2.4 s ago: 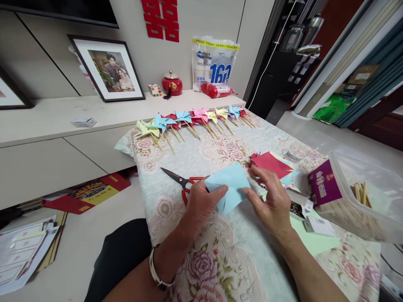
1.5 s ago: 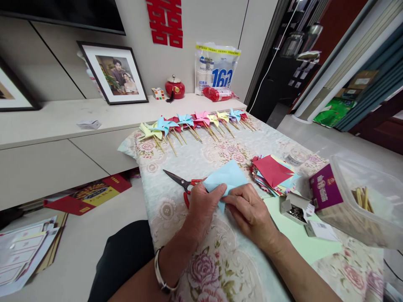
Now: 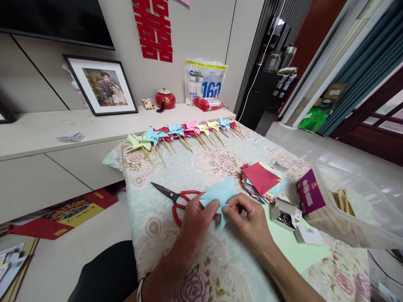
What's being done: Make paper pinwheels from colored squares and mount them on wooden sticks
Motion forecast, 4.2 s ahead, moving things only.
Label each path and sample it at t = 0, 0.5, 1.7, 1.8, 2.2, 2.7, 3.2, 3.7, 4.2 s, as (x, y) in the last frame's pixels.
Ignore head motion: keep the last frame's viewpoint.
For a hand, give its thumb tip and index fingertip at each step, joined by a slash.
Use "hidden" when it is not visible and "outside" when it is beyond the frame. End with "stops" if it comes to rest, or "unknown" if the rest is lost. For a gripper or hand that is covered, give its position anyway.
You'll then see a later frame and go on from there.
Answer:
light blue pinwheel paper: (220, 195) (222, 196) (224, 208) (225, 209) (225, 209) (227, 205) (225, 206) (216, 203) (213, 200)
left hand: (220, 202)/(218, 207) (227, 206)/(222, 206) (221, 208)/(218, 200) (221, 210)/(218, 201) (220, 214)/(218, 201) (229, 210)/(226, 199) (225, 208)/(224, 200) (217, 204)/(216, 199) (215, 200)/(211, 198)
right hand: (225, 206)/(228, 214) (226, 205)/(230, 212) (230, 204)/(227, 185) (228, 206)/(229, 184) (224, 210)/(230, 184) (228, 205)/(233, 183) (228, 204)/(231, 183) (229, 210)/(223, 209) (226, 214)/(218, 217)

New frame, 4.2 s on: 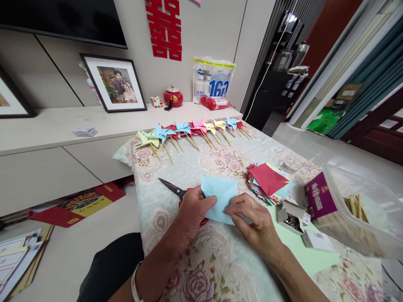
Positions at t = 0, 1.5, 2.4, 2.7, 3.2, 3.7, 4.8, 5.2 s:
light blue pinwheel paper: (220, 198) (225, 201) (230, 218) (229, 223) (231, 218) (236, 199) (233, 214) (234, 217)
left hand: (222, 199)/(218, 196) (227, 209)/(224, 205) (225, 222)/(225, 219) (224, 230)/(227, 226) (229, 223)/(229, 217) (237, 212)/(232, 204) (235, 213)/(232, 207) (235, 217)/(233, 210)
right hand: (233, 213)/(224, 215) (232, 212)/(234, 219) (240, 207)/(237, 183) (231, 226)/(225, 192) (231, 222)/(227, 188) (236, 202)/(243, 180) (236, 204)/(238, 182) (233, 203)/(238, 182)

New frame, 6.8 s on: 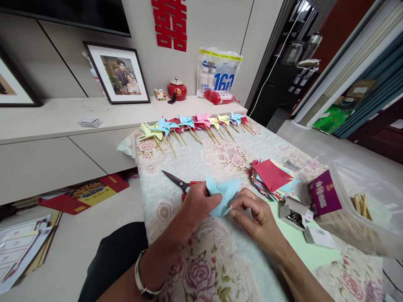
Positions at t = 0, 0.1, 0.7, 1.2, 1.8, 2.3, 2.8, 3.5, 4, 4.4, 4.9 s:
light blue pinwheel paper: (223, 195) (224, 196) (227, 199) (227, 200) (227, 202) (229, 215) (230, 219) (237, 198) (234, 200) (229, 200) (221, 196)
left hand: (224, 198)/(218, 198) (225, 199)/(219, 199) (228, 205)/(226, 202) (227, 205)/(226, 203) (225, 206)/(221, 206) (226, 222)/(227, 223) (227, 225)/(226, 223) (244, 210)/(236, 200) (238, 204)/(236, 201) (236, 202)/(234, 199) (224, 194)/(223, 193)
right hand: (231, 210)/(230, 214) (231, 209)/(232, 216) (231, 208)/(236, 215) (232, 208)/(237, 215) (237, 200)/(240, 205) (233, 219)/(228, 184) (235, 224)/(225, 186) (241, 199)/(245, 176) (236, 200)/(241, 178) (238, 200)/(239, 180) (238, 206)/(233, 193)

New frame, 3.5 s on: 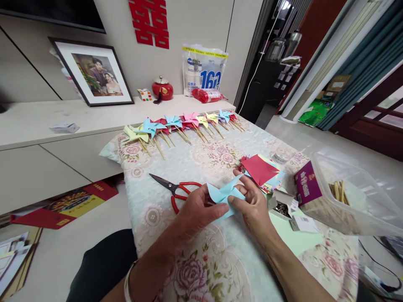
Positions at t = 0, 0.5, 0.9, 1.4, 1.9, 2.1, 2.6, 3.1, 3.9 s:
light blue pinwheel paper: (225, 195) (223, 197) (218, 198) (208, 195) (206, 194) (207, 195) (208, 197) (211, 199) (213, 200)
left hand: (231, 207)/(224, 197) (226, 201)/(225, 199) (223, 199)/(222, 197) (211, 193)/(210, 191) (209, 192)/(206, 191) (210, 193)/(206, 193) (212, 198)/(211, 198) (216, 200)/(211, 201) (218, 202)/(214, 203)
right hand: (229, 196)/(233, 173) (224, 197)/(229, 175) (226, 197)/(226, 178) (226, 203)/(220, 191) (224, 206)/(214, 199) (222, 209)/(212, 202) (218, 209)/(217, 214) (219, 205)/(222, 210) (223, 208)/(226, 211)

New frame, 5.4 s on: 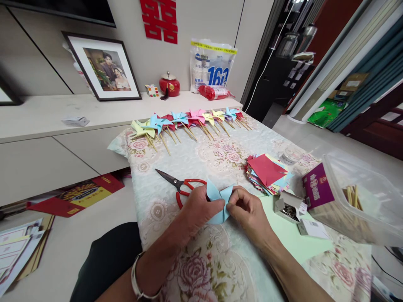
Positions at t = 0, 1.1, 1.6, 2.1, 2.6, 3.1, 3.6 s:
left hand: (225, 202)/(218, 204) (222, 198)/(219, 200) (223, 202)/(218, 204) (226, 206)/(222, 207) (225, 196)/(222, 197) (225, 196)/(218, 198) (224, 197)/(219, 198)
right hand: (228, 206)/(234, 210) (233, 193)/(234, 181) (226, 202)/(231, 174) (227, 205)/(231, 175) (240, 192)/(238, 181) (295, 206)/(290, 211) (290, 205)/(286, 210)

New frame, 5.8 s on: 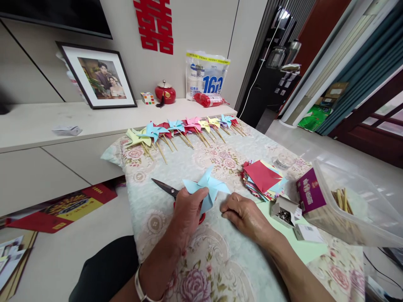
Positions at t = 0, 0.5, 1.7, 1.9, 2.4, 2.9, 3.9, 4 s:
light blue pinwheel paper: (208, 188) (212, 191) (224, 205) (223, 205) stops
small metal thumbtack: (222, 215) hidden (229, 211) (229, 210) (228, 209) hidden hidden hidden
left hand: (211, 188)/(208, 191) (214, 193)/(209, 196) (228, 211)/(223, 212) (227, 210)/(222, 212) (228, 210)/(219, 213) (227, 207)/(220, 210) stops
right hand: (226, 212)/(223, 216) (235, 211)/(238, 216) (231, 211)/(232, 215) (230, 210)/(232, 213) (229, 211)/(228, 210) (230, 206)/(231, 211) stops

